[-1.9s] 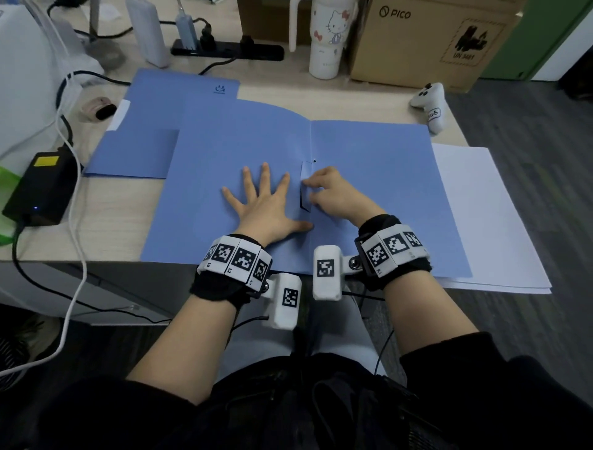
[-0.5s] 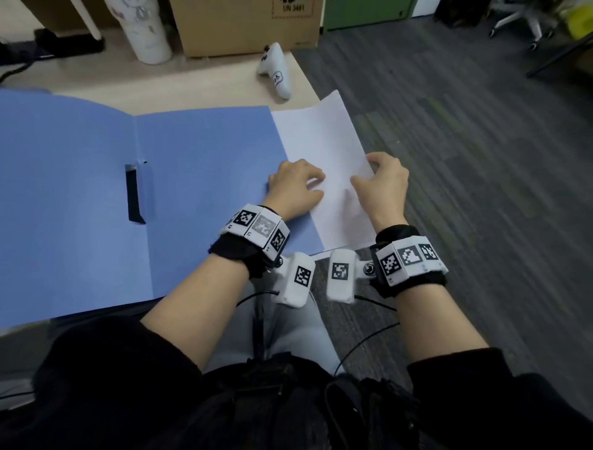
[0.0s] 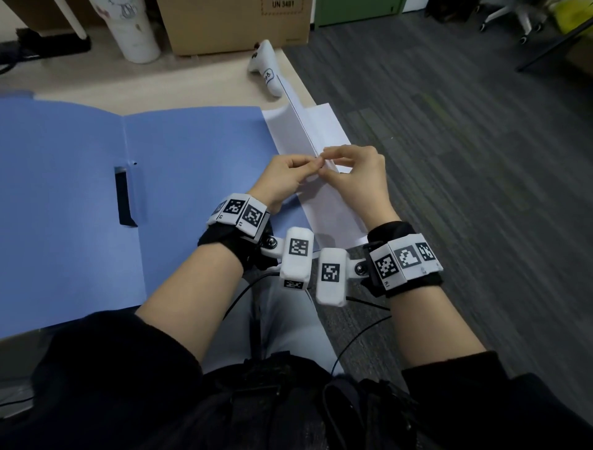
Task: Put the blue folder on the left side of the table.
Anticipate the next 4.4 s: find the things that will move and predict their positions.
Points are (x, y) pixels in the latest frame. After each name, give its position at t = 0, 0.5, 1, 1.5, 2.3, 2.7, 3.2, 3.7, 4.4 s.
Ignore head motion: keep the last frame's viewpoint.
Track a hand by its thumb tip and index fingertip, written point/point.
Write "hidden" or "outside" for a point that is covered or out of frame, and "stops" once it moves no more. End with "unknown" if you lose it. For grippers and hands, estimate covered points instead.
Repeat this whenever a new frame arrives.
blue folder: (132, 206) (132, 206) (132, 206) (132, 206) (132, 206) (132, 206) (102, 197) (113, 202) (113, 198)
white paper sheets: (308, 153) (312, 156) (310, 154) (315, 114) (225, 78) (208, 87) (199, 145) (204, 173) (202, 182)
left hand: (319, 162)/(325, 164) (321, 164)/(324, 171) (320, 158)/(324, 165) (290, 143)/(294, 139) (154, 140)/(157, 131) (132, 157)/(152, 161) (105, 189)/(115, 170) (128, 213)/(128, 189) (117, 218)/(140, 192)
right hand: (318, 164)/(320, 155) (322, 168)/(326, 151) (316, 198)/(334, 155) (365, 154)/(369, 129) (265, 156)/(274, 147) (256, 152)/(263, 153) (242, 173)/(252, 162) (229, 188)/(266, 173) (234, 200)/(257, 184)

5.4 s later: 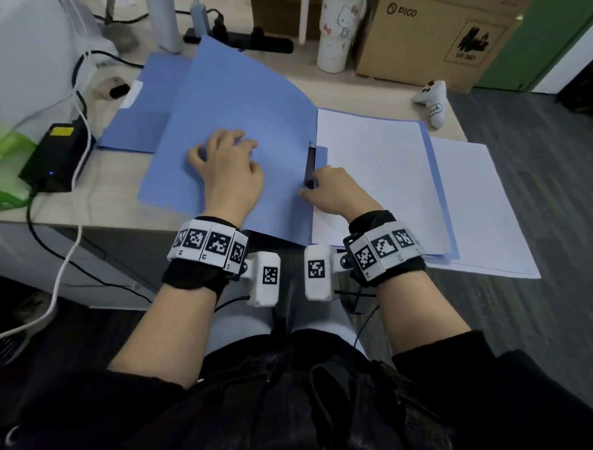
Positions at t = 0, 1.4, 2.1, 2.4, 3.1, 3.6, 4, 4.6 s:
blue folder: (278, 162) (382, 132) (383, 177) (375, 182) (377, 163) (366, 148) (361, 152) (366, 140)
white label strip: hidden (292, 138) (292, 138) (292, 138) (292, 138) (286, 101) (277, 111) (284, 125)
left hand: (248, 161)/(256, 143) (354, 149)/(361, 137) (351, 175)/(312, 158) (347, 179)/(316, 158) (325, 150)/(314, 130) (276, 87)/(279, 95) (274, 98)/(280, 102) (289, 101)/(291, 114)
right hand: (305, 189)/(314, 194) (410, 130)/(410, 134) (458, 186)/(458, 176) (433, 206)/(447, 193) (426, 167)/(429, 154) (417, 150)/(425, 134) (413, 152)/(418, 136) (413, 148)/(423, 132)

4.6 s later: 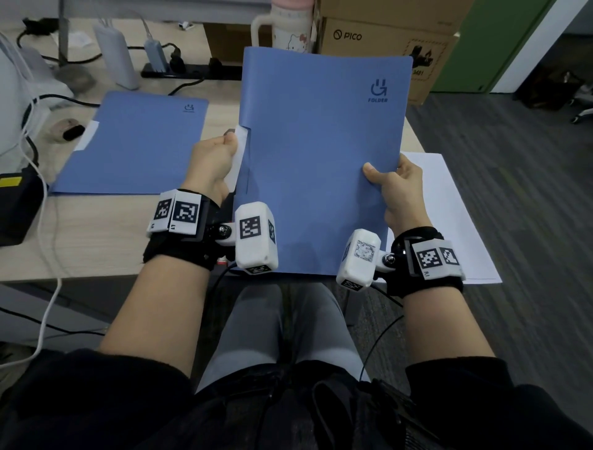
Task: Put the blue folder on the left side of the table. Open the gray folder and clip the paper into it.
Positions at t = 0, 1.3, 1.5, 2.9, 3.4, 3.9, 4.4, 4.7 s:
blue folder: (320, 162) (198, 173) (167, 164) (137, 143) stops
white label strip: (237, 156) (127, 162) (101, 152) (87, 136) stops
translucent gray folder with metal clips: (237, 187) (237, 187) (237, 187) (237, 187) (237, 187) (237, 187) (282, 205) (289, 202)
left hand: (236, 133)/(239, 147) (117, 184)/(115, 171) (91, 173)/(90, 162) (86, 153)/(91, 149) (147, 136)/(148, 128) (237, 188)/(226, 174) (234, 201)/(220, 207) (234, 197)/(229, 196)
right hand: (362, 168)/(368, 153) (257, 171)/(248, 151) (230, 164)/(216, 152) (156, 140)/(178, 133) (194, 132)/(196, 126) (292, 164)/(288, 160) (337, 205)/(350, 196) (348, 200)/(357, 190)

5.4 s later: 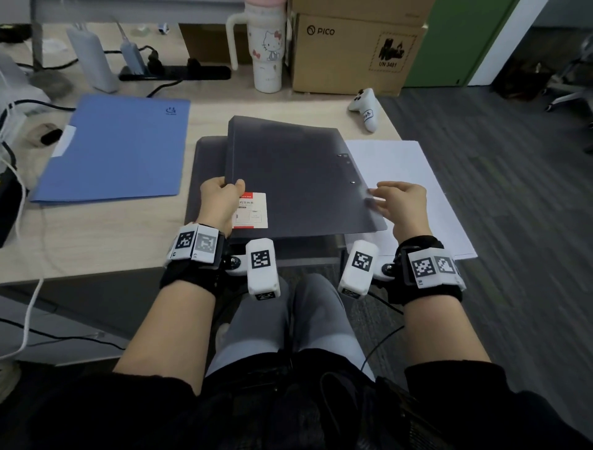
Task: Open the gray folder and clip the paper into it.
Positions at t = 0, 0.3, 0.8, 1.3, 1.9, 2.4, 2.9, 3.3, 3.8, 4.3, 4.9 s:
translucent gray folder with metal clips: (296, 181) (301, 182) (301, 171) (245, 160) (181, 175) (205, 188) (226, 190) (230, 192) (230, 191) (233, 191) (235, 194)
left hand: (241, 180)/(236, 180) (249, 182)/(250, 192) (249, 192)/(246, 203) (222, 177)/(232, 196) (3, 132)/(80, 138) (53, 220)/(65, 200) (75, 202)/(70, 204) (83, 206)/(65, 205) (57, 169)/(64, 181) (84, 174)/(104, 179) (200, 138)/(207, 140)
right hand: (373, 195)/(375, 189) (379, 193)/(382, 186) (385, 134)/(379, 122) (240, 90)/(244, 69) (98, 155)/(99, 131) (116, 184)/(123, 168) (166, 199)/(195, 158) (168, 207)/(194, 161) (167, 207)/(195, 162) (169, 208)/(195, 161) (226, 164)/(238, 148)

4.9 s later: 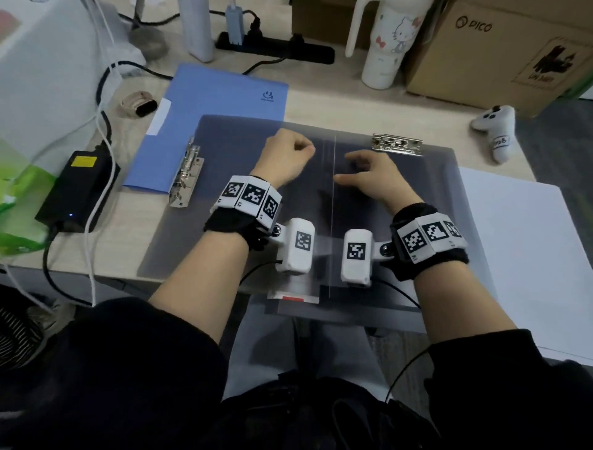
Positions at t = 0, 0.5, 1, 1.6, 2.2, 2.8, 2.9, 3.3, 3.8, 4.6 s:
translucent gray folder with metal clips: (329, 213) (317, 219) (319, 220) (318, 218) (316, 223) (311, 210) stops
white paper sheets: (526, 260) (526, 260) (526, 260) (526, 260) (526, 260) (526, 260) (526, 260) (516, 260) (508, 250) (508, 237)
left hand: (310, 145)/(313, 147) (371, 138)/(378, 143) (373, 135)/(373, 136) (424, 122)/(427, 123) (420, 142)/(427, 136) (455, 194)/(483, 189) (465, 209)/(492, 205) (520, 258)/(525, 253) (510, 265)/(513, 262) (541, 256)/(545, 264)
right hand: (331, 180)/(343, 160) (371, 190)/(428, 160) (369, 189)/(424, 161) (377, 187)/(423, 162) (394, 182)/(422, 162) (486, 224)/(481, 212) (505, 236)/(500, 222) (590, 287)/outside (584, 299)/outside (576, 291)/(576, 304)

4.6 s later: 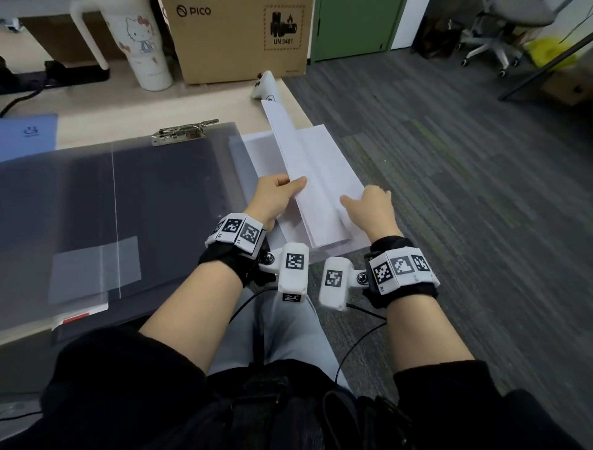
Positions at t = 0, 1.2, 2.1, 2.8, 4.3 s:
white paper sheets: (298, 176) (286, 109) (177, 85) (182, 122) (203, 199)
left hand: (304, 181)/(307, 185) (238, 145)/(246, 147) (74, 116)/(78, 108) (80, 145)/(98, 155) (121, 200)/(127, 192)
right hand: (343, 196)/(352, 206) (356, 130)/(342, 101) (213, 133)/(216, 129) (226, 127)/(236, 120) (252, 173)/(248, 161)

